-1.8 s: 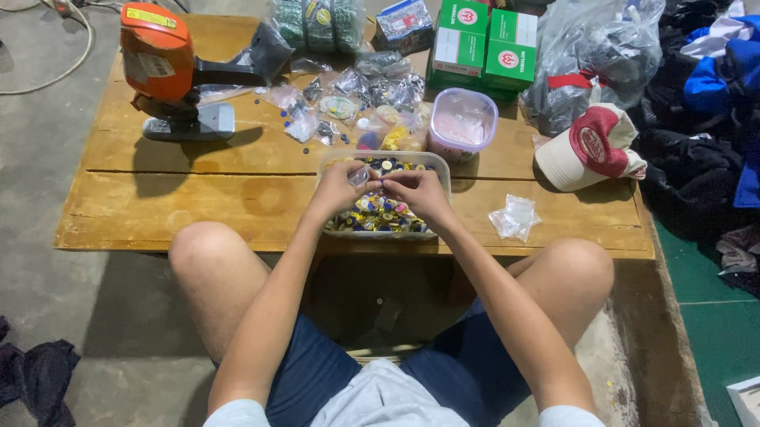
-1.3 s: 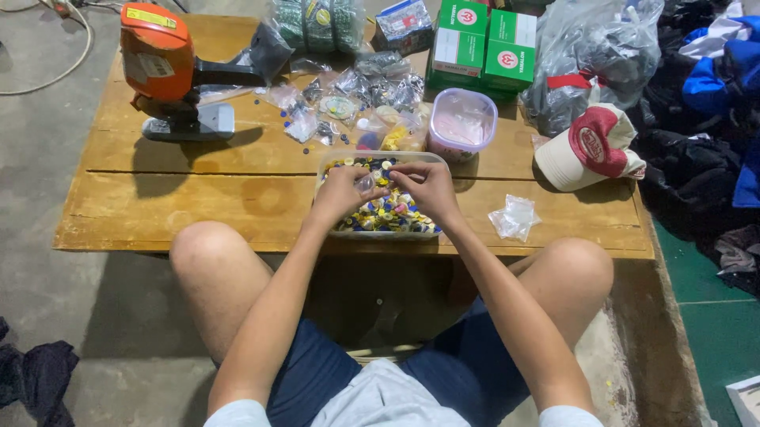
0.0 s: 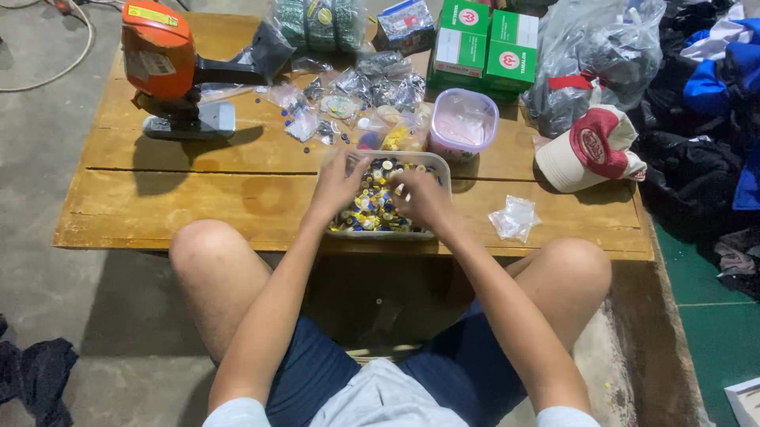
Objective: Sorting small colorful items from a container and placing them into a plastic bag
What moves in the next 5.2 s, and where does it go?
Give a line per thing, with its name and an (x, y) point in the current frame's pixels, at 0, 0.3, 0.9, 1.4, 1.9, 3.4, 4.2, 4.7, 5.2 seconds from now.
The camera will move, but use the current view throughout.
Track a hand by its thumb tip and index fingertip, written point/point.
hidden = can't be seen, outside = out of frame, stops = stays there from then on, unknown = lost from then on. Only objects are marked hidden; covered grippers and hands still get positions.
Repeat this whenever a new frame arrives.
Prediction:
small clear plastic bag: (354, 160) (355, 161) (367, 179) (368, 182) (367, 180) (377, 185) (362, 177) (375, 180) (361, 174)
left hand: (370, 159)/(366, 159) (373, 167)/(352, 154) (380, 193)/(372, 176) (382, 195)/(374, 173) (382, 190)/(371, 169) (381, 199)/(383, 178) (374, 189)/(360, 183) (389, 191)/(383, 186) (377, 187)/(359, 177)
right hand: (394, 197)/(386, 189) (392, 207)/(387, 200) (390, 191)/(388, 183) (393, 195)/(388, 190) (395, 205)/(389, 202) (389, 181)/(382, 172) (405, 198)/(407, 190) (394, 197)/(385, 192) (389, 208)/(387, 200)

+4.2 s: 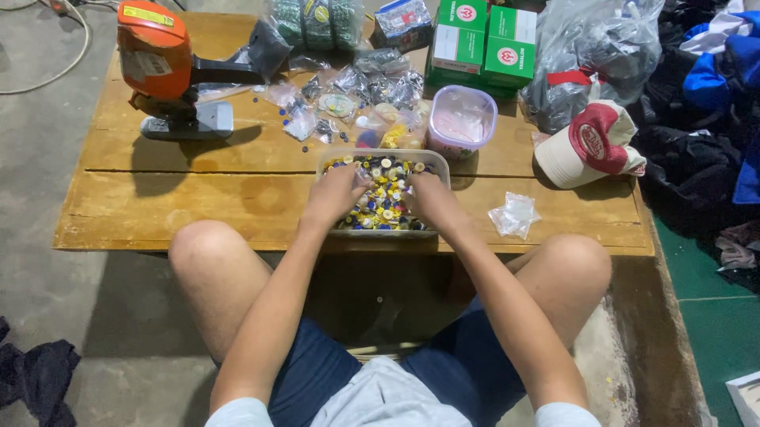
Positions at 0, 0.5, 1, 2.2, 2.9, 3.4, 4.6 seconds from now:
small clear plastic bag: (361, 177) (373, 180) (360, 175) (364, 171) (359, 167) (357, 165) (391, 202)
left hand: (373, 189)/(359, 183) (388, 191)/(382, 186) (376, 187)/(358, 177) (384, 184)/(378, 183) (383, 179)/(374, 174) (381, 179)/(377, 168) (384, 217)/(390, 207)
right hand: (404, 198)/(406, 190) (394, 197)/(384, 192) (389, 208)/(386, 200) (384, 180)/(385, 170) (387, 173)/(392, 164) (385, 176)/(386, 168) (408, 206)/(407, 205)

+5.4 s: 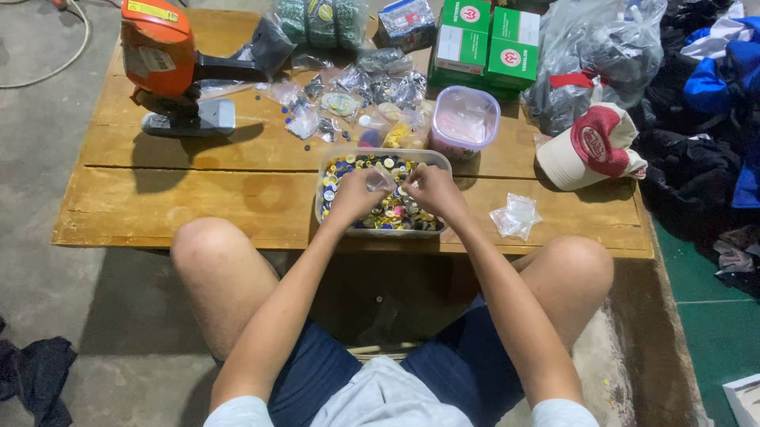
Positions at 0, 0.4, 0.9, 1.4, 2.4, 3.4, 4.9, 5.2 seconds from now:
small clear plastic bag: (380, 179) (373, 171) (380, 177) (368, 168) (379, 173) (379, 177) (396, 191) (397, 192)
left hand: (391, 193)/(388, 183) (395, 181)/(391, 177) (389, 181)/(394, 178) (373, 178)/(376, 167) (392, 180)/(393, 171) (389, 187)/(392, 177) (390, 198)/(393, 192) (390, 199)/(394, 192)
right hand: (402, 188)/(407, 189) (403, 169)/(403, 174) (397, 167)/(395, 172) (421, 165)/(405, 173) (398, 174)/(396, 181) (402, 203)/(406, 201) (408, 200)/(407, 196) (411, 201)/(410, 202)

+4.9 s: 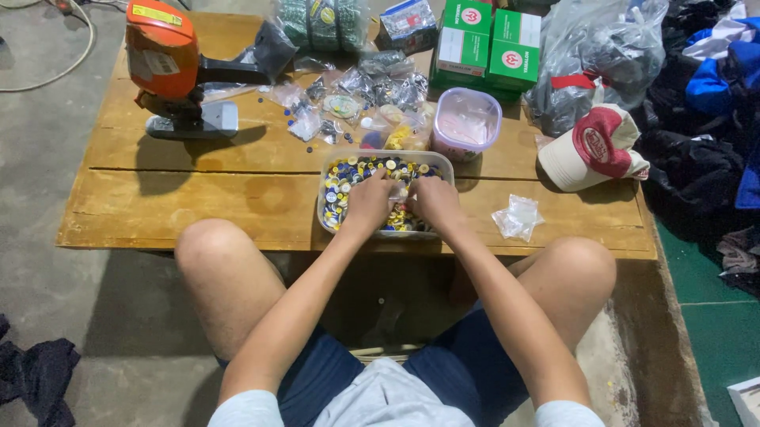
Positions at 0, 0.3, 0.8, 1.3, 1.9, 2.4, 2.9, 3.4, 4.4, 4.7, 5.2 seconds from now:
small clear plastic bag: (398, 192) (398, 193) (388, 181) (388, 176) (384, 183) (372, 175) (385, 184) (391, 186) (391, 179) (378, 168) (396, 191)
left hand: (392, 199)/(395, 193) (391, 200)/(395, 193) (390, 194)/(389, 189) (396, 184)/(394, 178) (380, 197)/(381, 187) (372, 186)/(372, 175) (382, 188)/(387, 184) (386, 194)/(393, 186) (400, 187)/(403, 178) (396, 169)/(392, 164) (396, 202)/(403, 192)
right hand: (410, 201)/(408, 197) (412, 202)/(411, 203) (416, 173)/(412, 192) (404, 175)/(398, 182) (401, 186)/(401, 189) (406, 189)/(404, 192) (413, 165)/(400, 164) (404, 193)/(408, 188) (415, 164)/(400, 174) (416, 164)/(397, 166) (413, 166)/(402, 173)

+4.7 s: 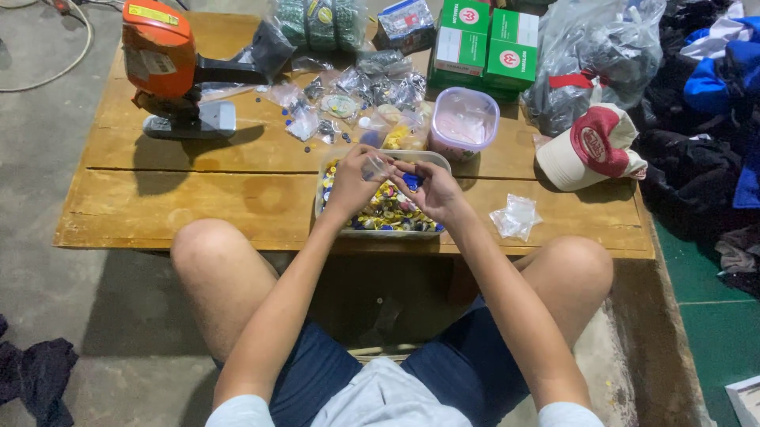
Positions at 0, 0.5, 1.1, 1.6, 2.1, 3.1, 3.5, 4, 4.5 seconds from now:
small clear plastic bag: (376, 167) (395, 191) (356, 153) (363, 177) (391, 181) (369, 167) (364, 163) (369, 166) (369, 168)
left hand: (394, 168)/(391, 163) (394, 201)/(402, 192) (372, 157)/(361, 151) (363, 192)/(363, 180) (384, 192)/(387, 179) (385, 169)/(381, 169) (385, 165)/(384, 163) (388, 171)/(388, 171) (391, 179)/(386, 170)
right hand: (415, 163)/(395, 166) (412, 166)/(400, 173) (406, 170)/(404, 182) (401, 198)/(406, 196) (404, 206)/(410, 204) (392, 179)/(390, 170) (386, 166)/(386, 159) (392, 166)/(393, 162) (425, 159)/(429, 171)

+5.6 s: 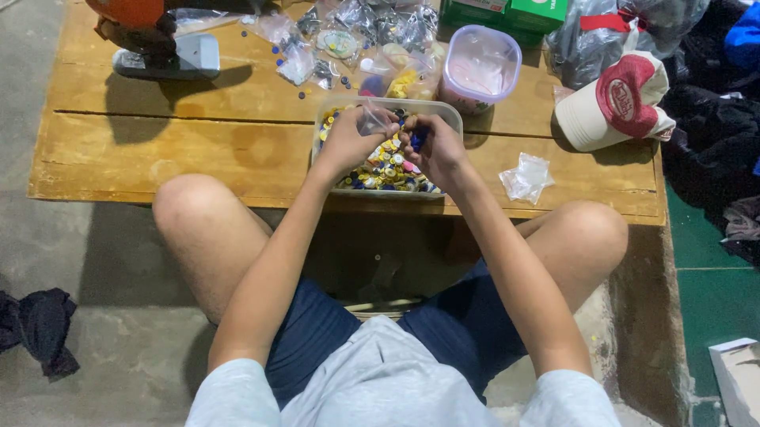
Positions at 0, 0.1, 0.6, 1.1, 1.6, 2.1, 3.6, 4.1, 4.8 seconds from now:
small clear plastic bag: (374, 119) (369, 117) (355, 124) (366, 130) (371, 133) (369, 118) (363, 153) (396, 171) (401, 170)
handful of blue buttons: (418, 138) (420, 139) (417, 141) (414, 142) (411, 143) hidden hidden (438, 117) (440, 126)
left hand: (397, 127)/(395, 123) (392, 127)/(387, 118) (358, 135)/(355, 123) (368, 146)/(366, 136) (370, 146)/(374, 133) (387, 133)/(387, 122) (354, 165)/(353, 156) (382, 177)/(392, 170) (389, 180)/(399, 176)
right hand: (418, 115)/(408, 126) (411, 119)/(399, 122) (402, 129)/(397, 135) (395, 137)/(396, 136) (405, 132)/(390, 122) (389, 123)/(388, 138) (398, 155)/(408, 170) (431, 96)/(440, 118) (426, 109)/(438, 118)

